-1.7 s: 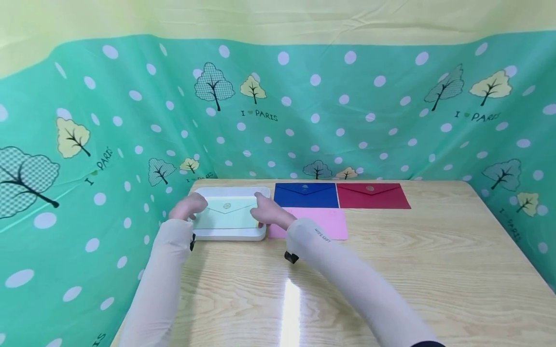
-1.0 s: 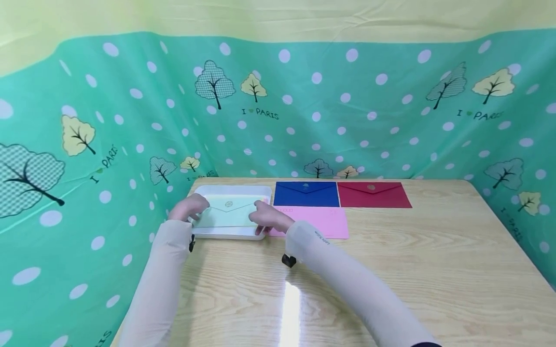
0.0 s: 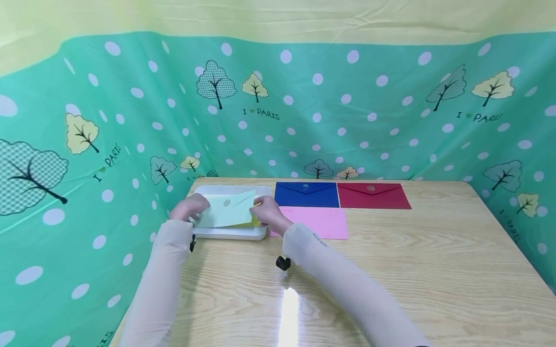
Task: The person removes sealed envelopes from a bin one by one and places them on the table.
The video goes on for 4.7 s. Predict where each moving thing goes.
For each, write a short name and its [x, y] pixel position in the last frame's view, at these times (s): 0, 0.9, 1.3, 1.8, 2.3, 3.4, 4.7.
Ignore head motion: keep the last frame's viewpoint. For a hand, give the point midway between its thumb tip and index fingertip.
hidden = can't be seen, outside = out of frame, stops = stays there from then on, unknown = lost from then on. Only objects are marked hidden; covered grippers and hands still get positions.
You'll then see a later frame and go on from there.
mint green envelope: [226, 210] [228, 210] [231, 210] [235, 209] [240, 207] [253, 207] [272, 210]
left hand: [199, 206] [192, 206] [196, 210] [202, 214] [204, 210] [219, 208] [238, 210]
right hand: [248, 208] [255, 210] [257, 210] [262, 209] [268, 209] [283, 209] [304, 214]

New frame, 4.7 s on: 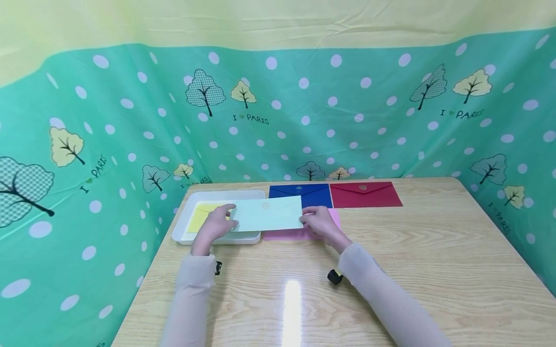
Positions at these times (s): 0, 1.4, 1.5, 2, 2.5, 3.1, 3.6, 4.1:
mint green envelope: [266, 214] [282, 215] [283, 214] [292, 214] [300, 214] [308, 217] [317, 218] [324, 220]
left hand: [232, 215] [247, 217] [248, 215] [251, 223] [253, 235] [256, 237] stops
right hand: [297, 216] [315, 217] [317, 217] [326, 218] [334, 219] [341, 220] [349, 221] [358, 223]

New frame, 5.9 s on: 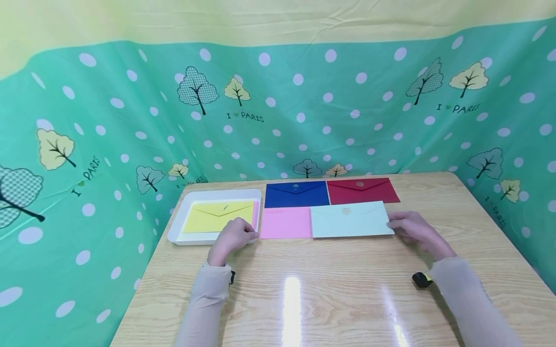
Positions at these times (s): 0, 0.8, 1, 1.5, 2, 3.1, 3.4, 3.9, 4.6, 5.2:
mint green envelope: [351, 219] [362, 220] [365, 219] [371, 220] [376, 220] stops
right hand: [387, 222] [400, 223] [403, 223] [409, 223] [416, 224] [418, 221] [418, 220] [419, 220] [400, 237] [400, 238]

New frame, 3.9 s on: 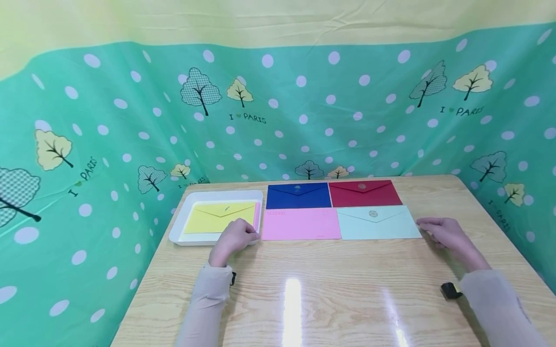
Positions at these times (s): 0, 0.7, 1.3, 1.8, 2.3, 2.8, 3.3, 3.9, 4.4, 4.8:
left hand: [255, 239] [255, 238] [255, 238] [254, 238] [255, 238] [252, 237] [244, 222] [216, 204] [198, 196] [192, 200]
right hand: [421, 223] [403, 241] [403, 241] [403, 241] [405, 237] [393, 230] [371, 219] [342, 205] [319, 189] [299, 186]

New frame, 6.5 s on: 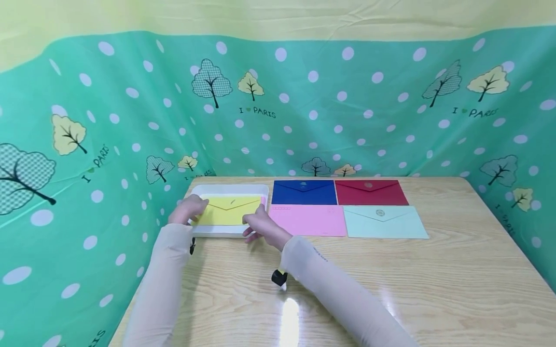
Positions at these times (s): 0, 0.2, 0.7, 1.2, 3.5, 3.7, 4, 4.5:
yellow envelope: [228, 211] [228, 211] [228, 211] [228, 207] [234, 205] [237, 204] [243, 203] [254, 205]
right hand: [249, 215] [249, 216] [247, 216] [247, 208] [261, 210] [264, 210] [271, 211] [284, 213]

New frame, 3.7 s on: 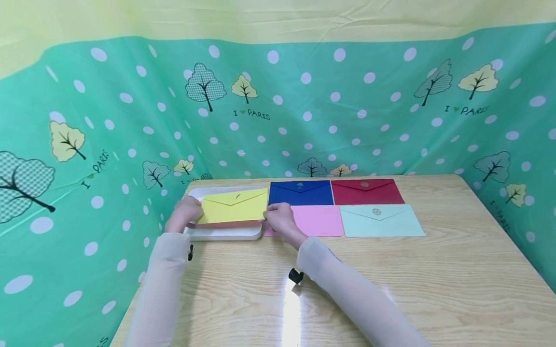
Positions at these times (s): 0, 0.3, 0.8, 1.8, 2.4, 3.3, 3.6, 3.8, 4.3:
yellow envelope: [234, 206] [239, 206] [250, 207] [270, 215] [276, 217] [285, 220] [290, 223] [293, 224] [299, 231]
right hand: [261, 212] [267, 212] [281, 214] [302, 225] [310, 227] [320, 232] [326, 235] [329, 236] [336, 243]

